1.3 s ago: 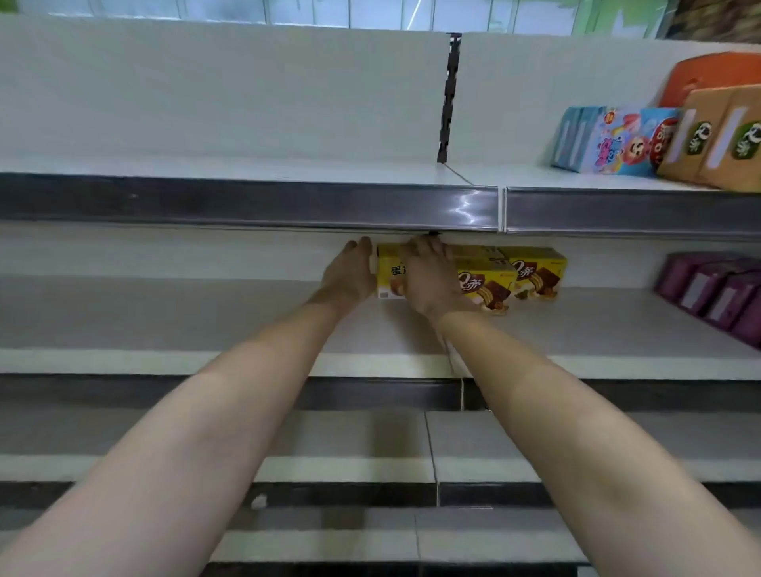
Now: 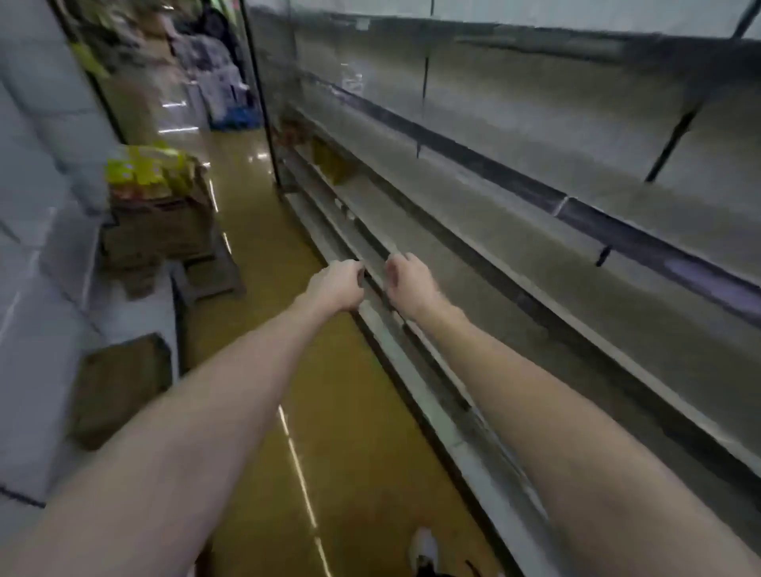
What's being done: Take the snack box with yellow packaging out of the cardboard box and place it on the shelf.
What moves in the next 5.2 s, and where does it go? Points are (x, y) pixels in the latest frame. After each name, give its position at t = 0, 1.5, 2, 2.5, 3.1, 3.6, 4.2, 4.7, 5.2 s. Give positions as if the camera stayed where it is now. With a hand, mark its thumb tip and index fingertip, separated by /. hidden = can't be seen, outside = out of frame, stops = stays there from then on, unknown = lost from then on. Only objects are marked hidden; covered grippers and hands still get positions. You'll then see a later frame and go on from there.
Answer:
yellow egg-yolk pie box: hidden (158, 182) (158, 182) (158, 182) (147, 179) (149, 170) (235, 166) (326, 183) (441, 230)
yellow egg-yolk pie box: hidden (152, 166) (152, 166) (147, 169) (145, 165) (155, 144) (252, 150) (339, 185) (447, 257)
left hand: (361, 287)/(360, 286) (151, 169)/(147, 164) (146, 180)/(140, 172) (151, 181)/(145, 176) (147, 178)/(136, 174) (144, 166)/(138, 164) (227, 158)/(233, 153) (316, 162)/(326, 163) (434, 196)/(444, 203)
right hand: (391, 279)/(388, 271) (170, 162)/(167, 157) (158, 158)/(153, 157) (152, 173)/(145, 165) (149, 173)/(147, 163) (155, 155)/(154, 138) (246, 147)/(264, 140) (340, 170)/(352, 172) (442, 250)/(460, 246)

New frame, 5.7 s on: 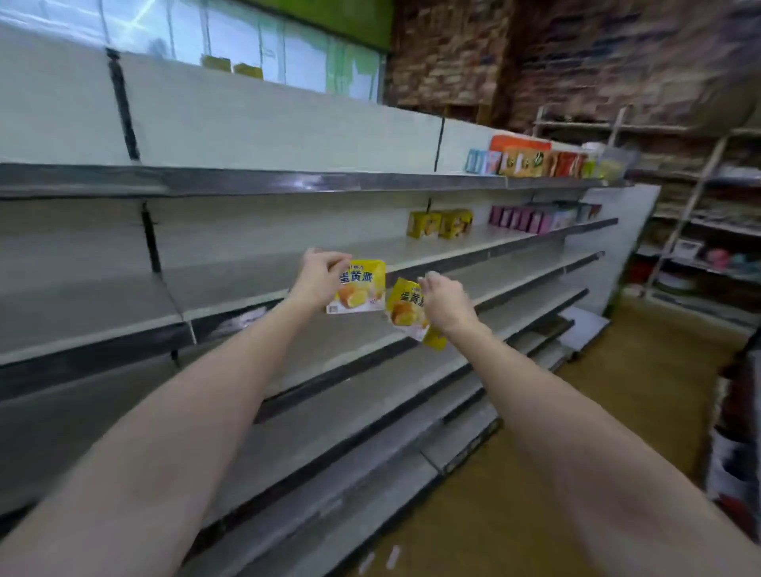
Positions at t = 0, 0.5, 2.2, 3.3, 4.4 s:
yellow egg-yolk pie box: (356, 287) (417, 244) (415, 236) hidden hidden
yellow egg-yolk pie box: (414, 312) (461, 253) (440, 238) (417, 224) hidden
left hand: (345, 265)/(349, 265) (419, 229)/(416, 227) (423, 224)/(422, 234) (400, 234)/(397, 232) outside
right hand: (428, 285)/(427, 295) (475, 235)/(472, 244) (436, 241)/(428, 227) (411, 222)/(404, 218) (394, 532)/(385, 536)

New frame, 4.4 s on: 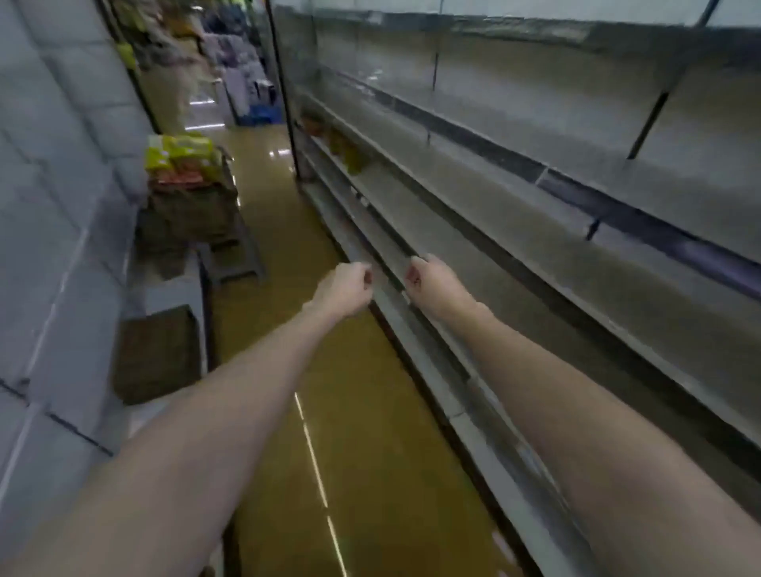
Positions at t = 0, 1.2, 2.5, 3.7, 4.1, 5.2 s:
yellow egg-yolk pie box: hidden (152, 110) (166, 130) (176, 110) (235, 105) (382, 173)
yellow egg-yolk pie box: hidden (172, 113) (176, 117) (177, 94) (238, 95) (390, 202)
left hand: (367, 286)/(371, 285) (188, 192)/(188, 192) (163, 151)/(170, 143) (190, 124)/(185, 111) (246, 111)/(253, 102) (410, 187)/(434, 186)
right hand: (410, 281)/(410, 278) (214, 188)/(213, 187) (190, 152)/(184, 144) (194, 121)/(204, 109) (252, 112)/(266, 104) (394, 199)/(423, 189)

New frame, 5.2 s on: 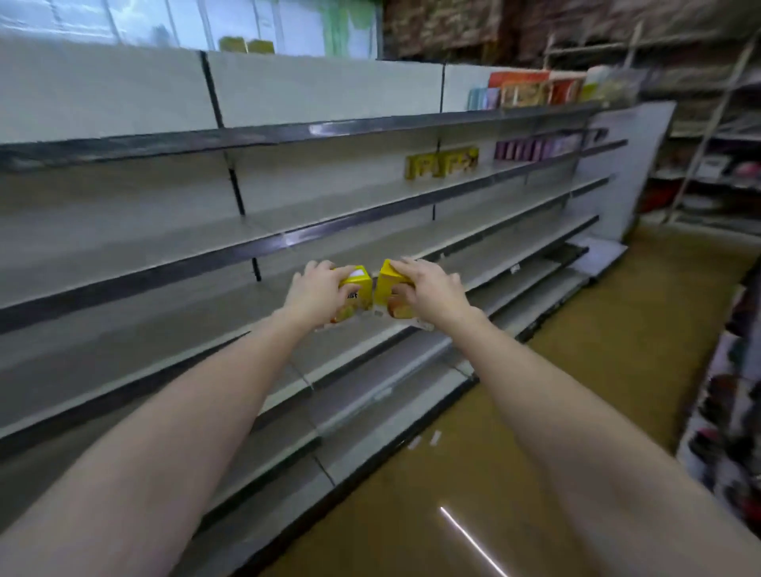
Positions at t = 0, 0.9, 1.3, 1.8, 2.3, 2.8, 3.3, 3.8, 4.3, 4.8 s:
yellow egg-yolk pie box: (348, 295) (464, 187) (459, 164) (441, 166) (437, 166) (440, 162) stops
yellow egg-yolk pie box: (395, 290) (485, 189) (478, 160) (461, 164) stops
left hand: (357, 285)/(356, 270) (455, 191)/(454, 179) (450, 164)/(446, 157) (434, 164)/(432, 156) (435, 173)/(429, 157) (437, 168)/(434, 155) (455, 164)/(448, 159) stops
right hand: (394, 285)/(391, 261) (486, 187)/(482, 174) (475, 162)/(470, 150) (458, 166)/(449, 156) (455, 173)/(451, 157) (459, 171)/(451, 154) stops

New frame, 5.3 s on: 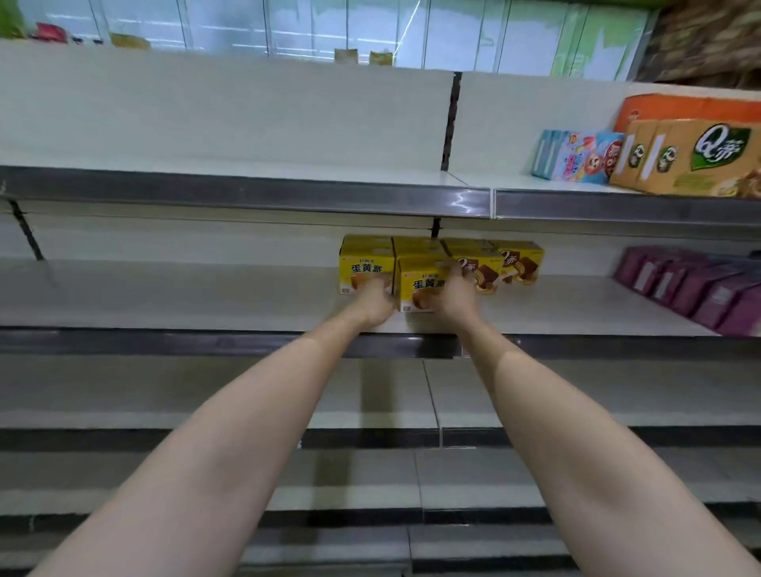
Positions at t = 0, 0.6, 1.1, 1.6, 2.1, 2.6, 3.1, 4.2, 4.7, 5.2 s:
left hand: (393, 300)/(390, 282) (325, 296)/(334, 287) outside outside unknown
right hand: (416, 299)/(444, 268) (366, 280)/(369, 260) outside outside outside unknown

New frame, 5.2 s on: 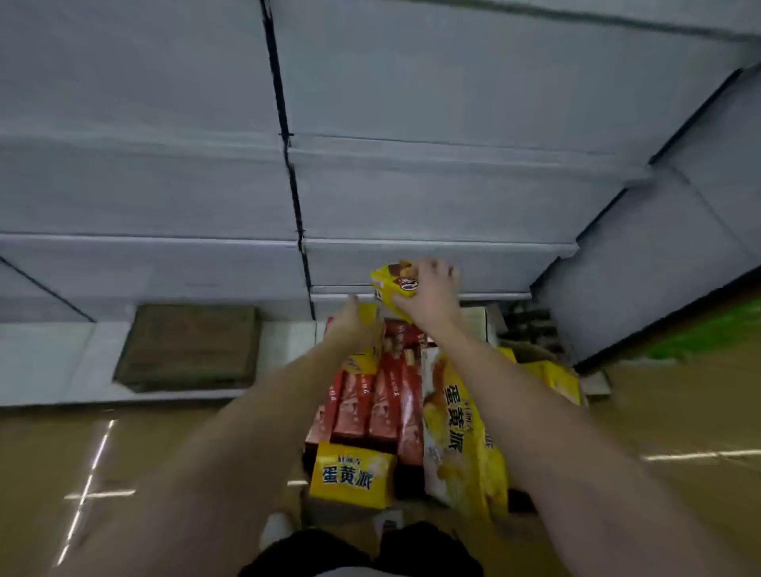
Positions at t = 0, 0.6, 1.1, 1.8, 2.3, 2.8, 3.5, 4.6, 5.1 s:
yellow egg-yolk pie box: (364, 340) (20, 410) outside outside hidden hidden hidden hidden hidden
yellow Q chocolate cake box: (398, 287) (34, 334) outside outside hidden hidden hidden hidden hidden
left hand: (382, 316)/(356, 297) (14, 389)/outside outside unknown
right hand: (387, 290)/(413, 276) (12, 363)/(55, 294) outside unknown

